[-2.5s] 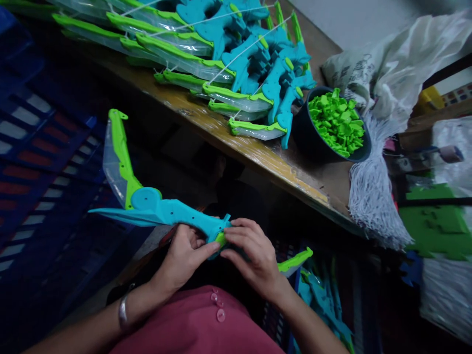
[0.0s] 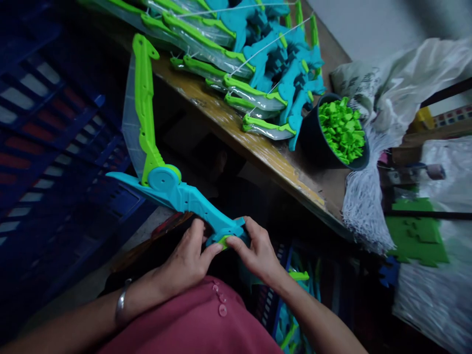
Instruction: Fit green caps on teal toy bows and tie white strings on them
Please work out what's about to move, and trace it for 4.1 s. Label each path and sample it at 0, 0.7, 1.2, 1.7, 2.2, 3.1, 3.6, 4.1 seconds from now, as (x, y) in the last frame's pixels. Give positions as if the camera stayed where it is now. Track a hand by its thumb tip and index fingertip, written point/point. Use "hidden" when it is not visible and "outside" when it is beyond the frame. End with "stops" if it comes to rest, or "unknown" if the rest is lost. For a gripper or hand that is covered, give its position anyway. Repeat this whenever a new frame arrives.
teal toy bow with green limbs: (225, 231) (230, 217) (231, 217) (233, 216) (235, 215) (236, 222) (237, 221) (240, 220)
small green plastic cap: (224, 241) (226, 227) hidden hidden hidden hidden hidden hidden
small green plastic cap: hidden hidden hidden hidden (285, 195) (247, 231) stops
left hand: (222, 240)/(216, 232) (229, 230)/(219, 213) unknown
right hand: (228, 234)/(234, 231) (232, 225)/(240, 226) (273, 195)/(273, 200) (321, 138)/(323, 143) (291, 193)/(286, 184) (252, 228)/(251, 226) stops

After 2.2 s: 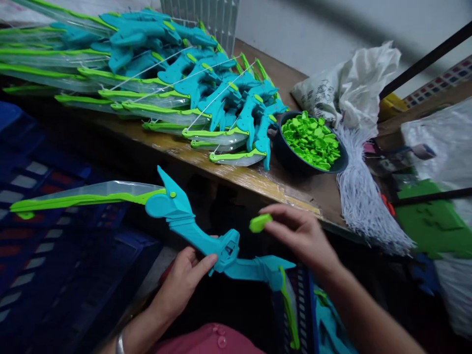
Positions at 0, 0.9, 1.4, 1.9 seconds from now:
small green plastic cap: (260, 223) (232, 271) (232, 270) (232, 267)
left hand: (218, 251)/(217, 239) (222, 266)/(223, 248) stops
right hand: (264, 221)/(259, 211) (238, 266)/(235, 265) (237, 266)/(236, 263) (238, 264)/(240, 263)

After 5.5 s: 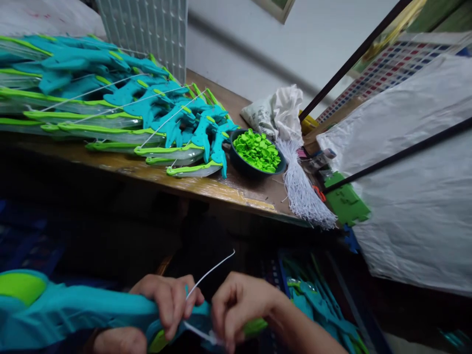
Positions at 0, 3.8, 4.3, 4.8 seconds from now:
teal toy bow with green limbs: (162, 320) (175, 311) outside outside
white string: (193, 293) hidden hidden (21, 344)
left hand: (144, 333)/(164, 331) outside/(66, 290) outside outside/(44, 307)

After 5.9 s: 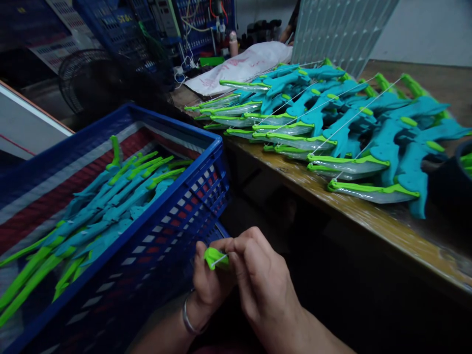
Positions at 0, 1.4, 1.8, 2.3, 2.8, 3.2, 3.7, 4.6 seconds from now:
teal toy bow with green limbs: (214, 260) (245, 286) (270, 302) (279, 309) (283, 311) (284, 312) (285, 313) (289, 316)
white string: (220, 261) hidden (279, 267) (290, 286) (293, 293) (290, 287) (293, 285) (289, 270)
left hand: (205, 243)/(225, 261) (245, 235)/(250, 231) (255, 232)/(265, 245) (270, 243)/(268, 247) (271, 247)/(268, 255) (276, 244)/(265, 255) (278, 244)/(268, 251) (280, 243)/(271, 253)
right hand: (235, 255)/(221, 255) (247, 249)/(239, 241) (316, 213)/(308, 214) (275, 252)/(279, 259) (269, 250)/(282, 257) (284, 257)/(281, 265) (284, 245)/(285, 255) (300, 250)/(296, 263)

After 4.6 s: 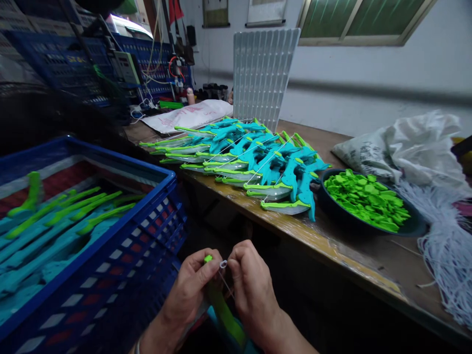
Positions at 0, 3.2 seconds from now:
teal toy bow with green limbs: (227, 327) (228, 121)
left hand: (220, 260)/(216, 273) (197, 136)/(191, 138)

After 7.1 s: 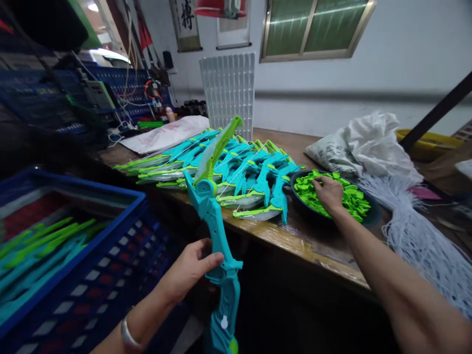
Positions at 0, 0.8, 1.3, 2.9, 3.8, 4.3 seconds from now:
teal toy bow with green limbs: (223, 265) (227, 280) (228, 285) (225, 308) (242, 293) (243, 299)
small green plastic cap: hidden (232, 291) (230, 301) (229, 327) hidden hidden
left hand: (227, 253)/(225, 250) (221, 290)/(224, 265) (224, 300)/(229, 275) unknown
right hand: (313, 182)/(313, 182) (232, 302)/(231, 310) (234, 319)/(231, 301) (230, 330)/(237, 284) (307, 186)/(305, 187) (252, 310)/(251, 303)

